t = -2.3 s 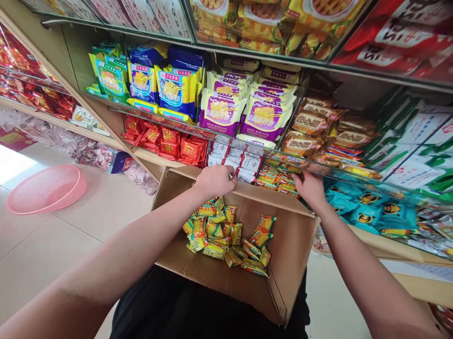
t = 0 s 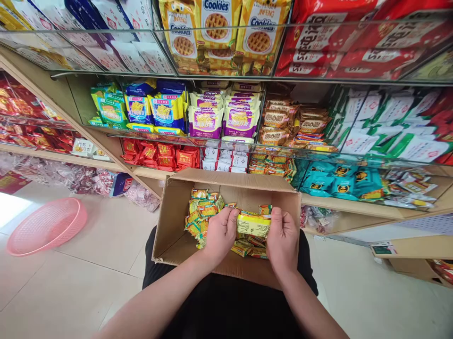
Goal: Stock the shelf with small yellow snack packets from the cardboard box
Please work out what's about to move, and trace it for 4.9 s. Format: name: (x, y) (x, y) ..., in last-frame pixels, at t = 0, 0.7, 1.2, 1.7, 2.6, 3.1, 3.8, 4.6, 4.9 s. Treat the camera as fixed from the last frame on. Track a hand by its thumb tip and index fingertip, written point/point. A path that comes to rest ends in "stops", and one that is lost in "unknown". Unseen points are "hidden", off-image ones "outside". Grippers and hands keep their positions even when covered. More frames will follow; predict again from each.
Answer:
small yellow snack packets: (253, 225) (248, 224) (253, 220) (296, 184) hidden hidden hidden hidden hidden
small yellow snack packets: hidden hidden hidden hidden hidden hidden hidden (253, 232) (248, 223)
left hand: (236, 211)/(237, 223) (239, 209)/(249, 226) (247, 222)/(245, 200) (227, 183)/(229, 181) (218, 172)/(218, 174) (219, 172)/(219, 175) (219, 174)/(219, 175) (232, 210)/(235, 198) (239, 209)/(239, 216)
right hand: (278, 207)/(270, 221) (257, 229)/(266, 240) (260, 228)/(263, 212) (304, 189)/(306, 184) unknown

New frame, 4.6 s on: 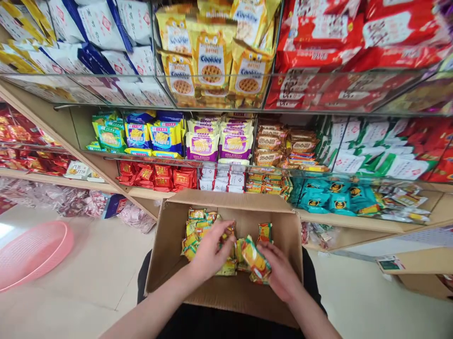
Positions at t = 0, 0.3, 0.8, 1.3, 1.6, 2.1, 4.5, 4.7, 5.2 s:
small yellow snack packets: (256, 258) (250, 250) (247, 251) (252, 249) (251, 238) (267, 259) hidden hidden hidden
left hand: (233, 235)/(235, 221) (240, 234)/(241, 241) (236, 239)/(235, 247) (238, 234)/(238, 242) (263, 249)/(260, 243) (260, 267)/(258, 261) (232, 195)/(231, 197) (232, 196)/(231, 197) (235, 197)/(230, 201)
right hand: (258, 244)/(256, 246) (269, 234)/(256, 237) (263, 239)/(257, 249) (273, 236)/(266, 247) (272, 239)/(264, 248) (275, 248)/(274, 258) (271, 180)/(275, 173) (283, 184)/(283, 183) (240, 257)/(235, 241)

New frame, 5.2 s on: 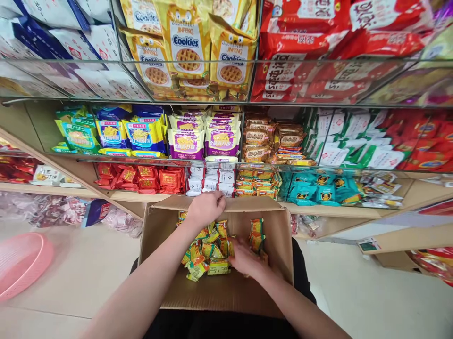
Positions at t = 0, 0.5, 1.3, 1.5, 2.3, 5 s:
small yellow snack packets: hidden hidden (244, 252) (243, 252) (243, 265) hidden
open cardboard box: (216, 256) (216, 259) (223, 263) (223, 263) (223, 263) (221, 253)
left hand: (225, 198)/(220, 202) (224, 198)/(220, 204) (229, 230)/(233, 236) (228, 229)/(233, 236) (245, 253)/(252, 239) (224, 199)/(221, 201)
right hand: (233, 258)/(227, 241) (237, 253)/(233, 245) (254, 236)/(253, 246) (262, 235)/(257, 244) (258, 242)/(254, 242) (272, 168)/(271, 168)

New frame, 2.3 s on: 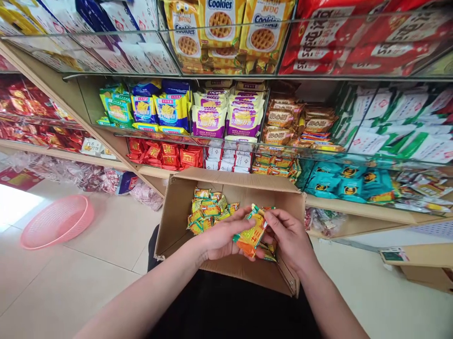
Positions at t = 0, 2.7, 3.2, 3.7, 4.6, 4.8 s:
left hand: (254, 221)/(262, 213) (237, 178)/(234, 180) stops
right hand: (267, 215)/(263, 216) (291, 155)/(290, 156) unknown

